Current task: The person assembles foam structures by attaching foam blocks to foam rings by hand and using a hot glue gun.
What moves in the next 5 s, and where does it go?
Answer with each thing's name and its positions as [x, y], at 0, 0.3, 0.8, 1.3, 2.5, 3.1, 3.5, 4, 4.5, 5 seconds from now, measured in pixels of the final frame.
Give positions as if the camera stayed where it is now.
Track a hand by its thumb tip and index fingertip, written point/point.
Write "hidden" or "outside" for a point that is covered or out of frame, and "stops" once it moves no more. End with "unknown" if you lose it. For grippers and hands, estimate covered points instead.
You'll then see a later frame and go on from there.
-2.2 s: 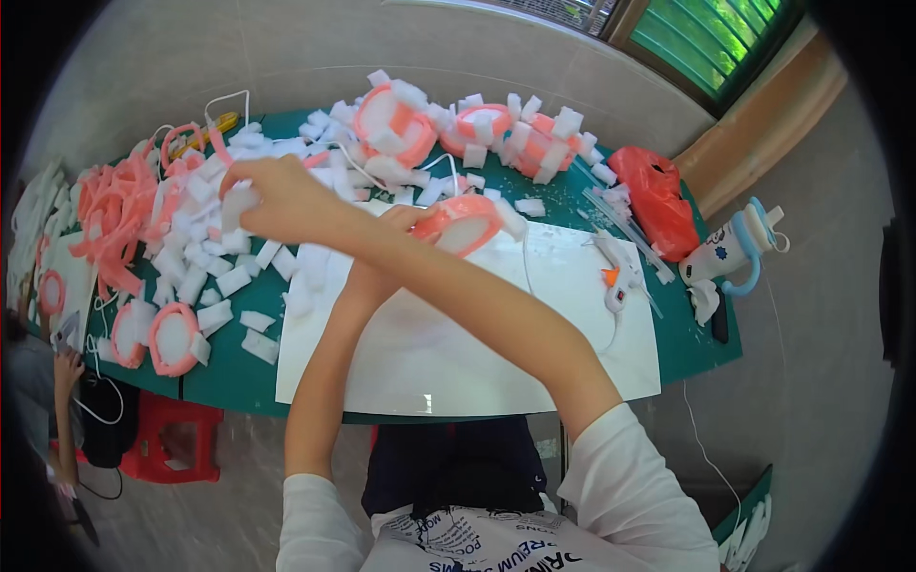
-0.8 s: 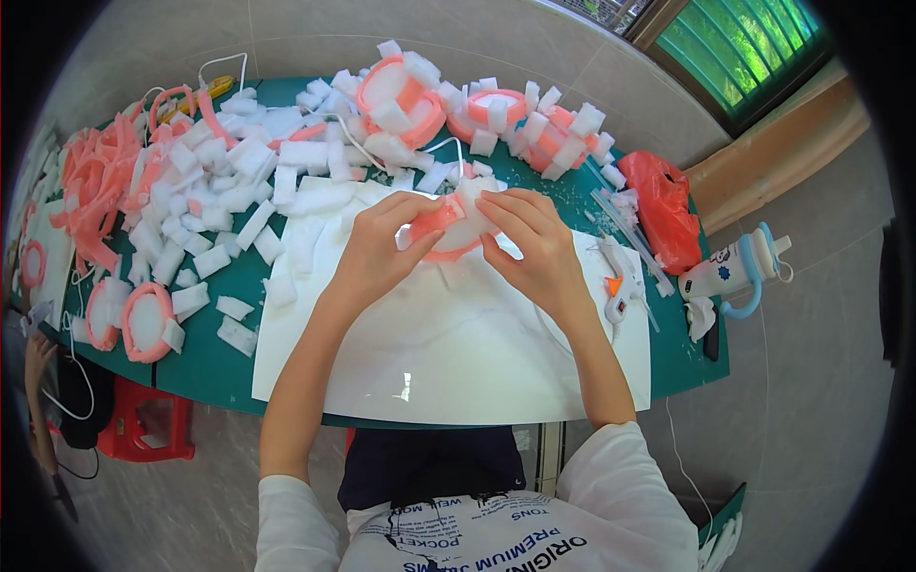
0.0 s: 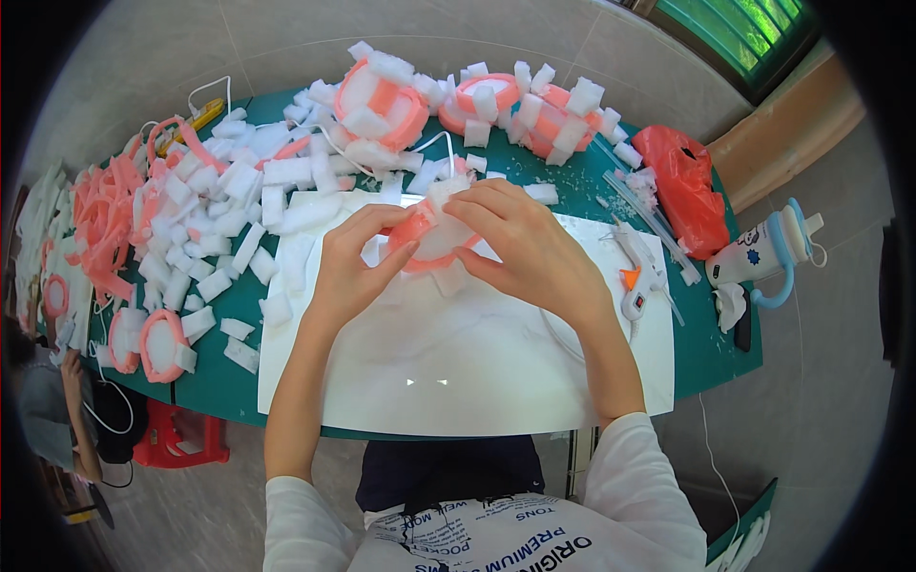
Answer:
white foam block: [448, 200] [451, 196] [453, 208] [449, 207] [453, 217] [455, 218] [460, 214] [467, 214] stops
left hand: [410, 246]/[408, 216] [409, 248]/[406, 218] [416, 253]/[412, 229] [416, 252]/[414, 222] [398, 234]/[400, 222] [400, 236]/[406, 221] [398, 232]/[407, 219] [402, 232]/[413, 217] [401, 221]/[417, 221] [402, 216]/[425, 220]
right hand: [469, 249]/[450, 213] [484, 240]/[458, 215] [481, 240]/[464, 221] [478, 237]/[462, 220] [483, 254]/[465, 226] [486, 255]/[465, 226] [498, 236]/[462, 217] [505, 243]/[474, 219] [516, 263]/[474, 220] [522, 258]/[480, 216]

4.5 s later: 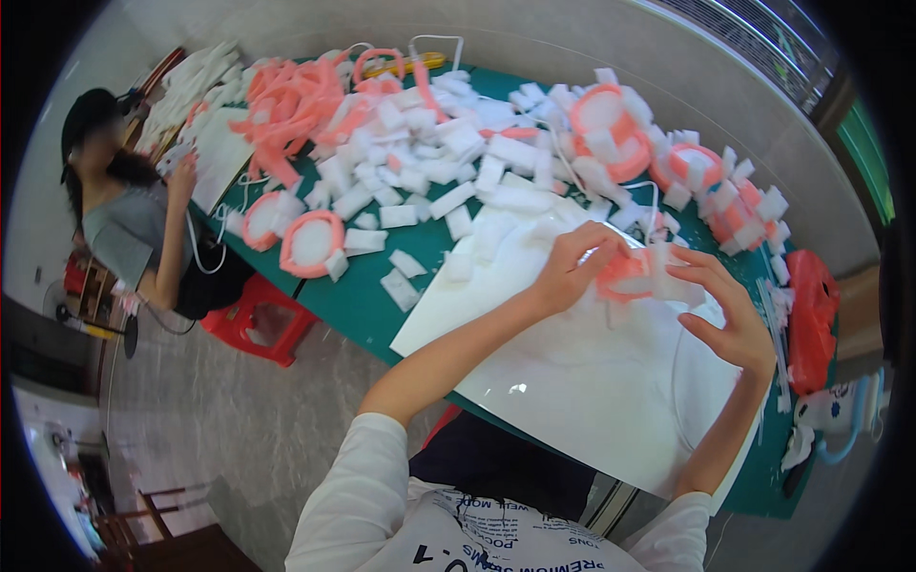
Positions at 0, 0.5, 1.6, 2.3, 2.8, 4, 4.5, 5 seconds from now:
right hand: [685, 325]/[673, 275] [690, 323]/[677, 274] [703, 315]/[691, 268] [693, 301]/[687, 266] [681, 303]/[678, 270] [666, 303]/[666, 276] [663, 301]/[664, 268] [664, 297]/[664, 267]

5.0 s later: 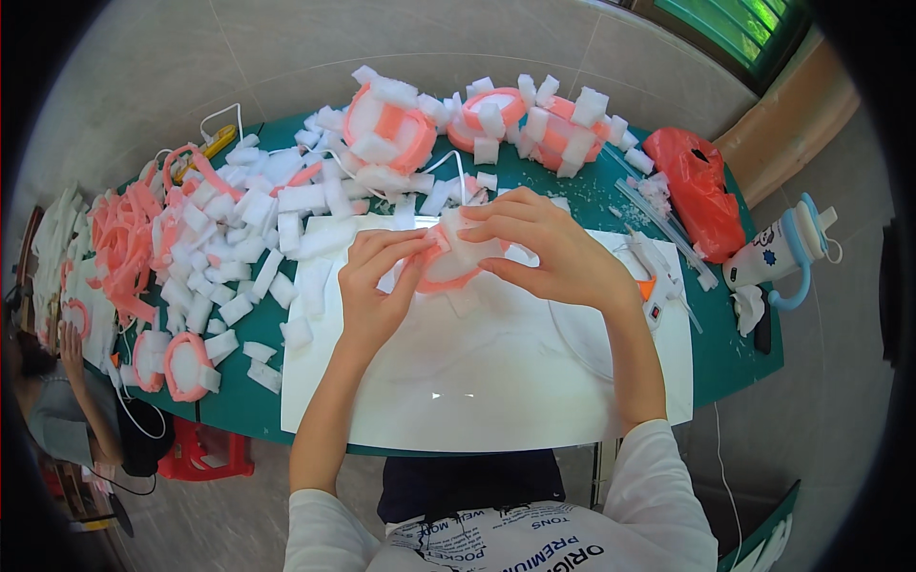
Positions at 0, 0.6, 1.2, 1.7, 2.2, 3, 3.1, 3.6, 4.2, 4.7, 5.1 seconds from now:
pink foam ring with white blocks attached: [454, 259] [442, 268] [437, 270] [436, 269] [436, 268] [442, 269] stops
white foam block: [468, 235] [459, 248] [456, 255] [456, 256] [457, 254] [448, 252] [445, 250] stops
left hand: [419, 264]/[426, 244] [411, 267]/[417, 258] [404, 264]/[407, 265] [399, 255]/[397, 260] [386, 247]/[386, 257] [373, 259]/[373, 245] [369, 262]/[376, 245] [262, 181]/[258, 174] [226, 108]/[222, 116] [302, 52]/[296, 84] [366, 77]/[357, 83]
right hand: [486, 269]/[471, 239] [482, 281]/[463, 253] [480, 284]/[459, 262] [483, 284]/[458, 262] [485, 283]/[460, 263] [474, 287]/[455, 267] [471, 285]/[454, 266] [467, 283]/[451, 264] stops

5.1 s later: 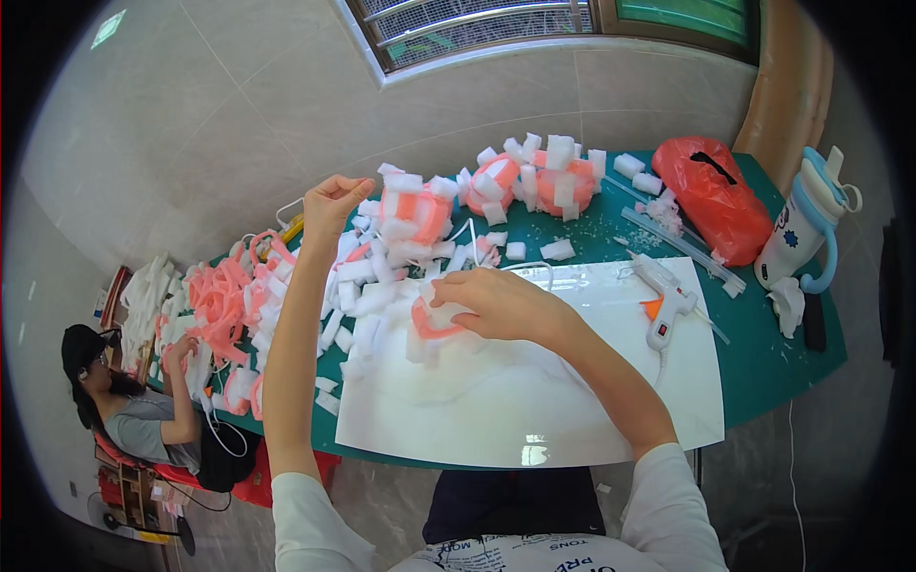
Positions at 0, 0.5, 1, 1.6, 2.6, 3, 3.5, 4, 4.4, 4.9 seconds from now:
white foam block: [435, 297] [434, 299] [432, 300] [429, 300] [445, 290] [448, 290] [447, 291] [454, 290] [451, 292] [447, 296]
left hand: [367, 182]/[365, 186] [357, 173]/[370, 191] [383, 184]/[382, 190] [393, 179]/[402, 200] [387, 268]/[407, 260] [406, 316]/[427, 295] [412, 322]/[424, 298] [416, 326]/[430, 307] [421, 323]/[427, 306] [420, 319]/[418, 308]
right hand: [459, 324]/[441, 310] [459, 325]/[441, 310] [457, 326]/[441, 312] [455, 327]/[439, 314] [463, 311]/[445, 295] [471, 308]/[449, 292] [474, 307]/[448, 292] [475, 309]/[449, 294] [472, 312]/[448, 295] [468, 316]/[449, 300]

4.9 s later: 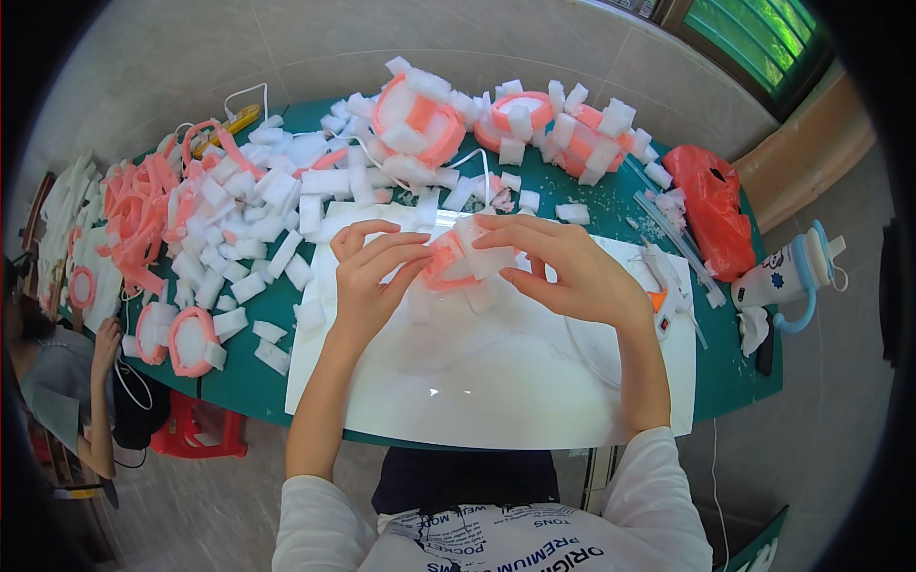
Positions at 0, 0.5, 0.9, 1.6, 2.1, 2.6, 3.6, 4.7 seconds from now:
pink foam ring with white blocks attached: [462, 259] [467, 255] [480, 254] stops
left hand: [420, 262]/[425, 249] [435, 293]/[438, 284] [429, 287]/[426, 297] [418, 274]/[414, 281] [285, 226]/[304, 247] [240, 231]/[231, 223] [434, 307]/[429, 235] [445, 304]/[433, 241]
right hand: [510, 277]/[486, 250] [507, 271]/[485, 242] [502, 273]/[482, 234] [506, 268]/[489, 233] stops

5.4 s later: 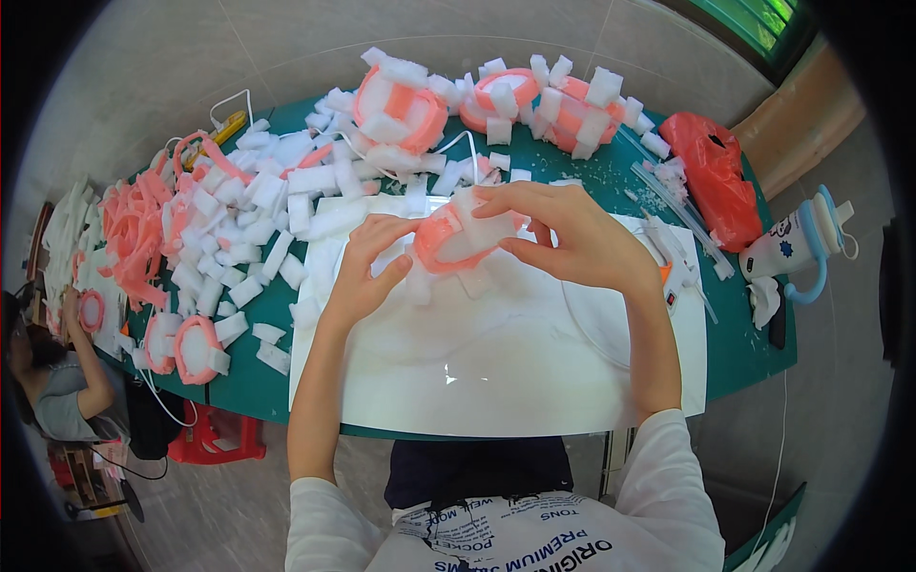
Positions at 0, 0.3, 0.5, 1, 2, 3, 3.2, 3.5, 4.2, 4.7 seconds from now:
pink foam ring with white blocks attached: [461, 236] [462, 234] [465, 236] [462, 236] [467, 238] [497, 64] [495, 82] stops
white foam block: [484, 217] [481, 211] [487, 216] [487, 214] [486, 229] [497, 80] [492, 91] [486, 92] [486, 92] hidden
left hand: [415, 264]/[419, 226] [413, 257]/[423, 224] [405, 256]/[424, 223] [419, 293]/[439, 250] [428, 296]/[440, 250] [389, 220]/[388, 192] [404, 216]/[397, 192] [390, 210]/[387, 198] [190, 350]/[164, 353] [203, 358]/[185, 370]
right hand: [506, 245]/[482, 215] [506, 238]/[483, 204] [507, 246]/[483, 208] [499, 252]/[482, 214] [524, 243]/[516, 209] [529, 50]/[534, 70] [530, 59]/[537, 81] [544, 69]/[560, 81] [576, 318]/[574, 313] [540, 376]/[536, 370]

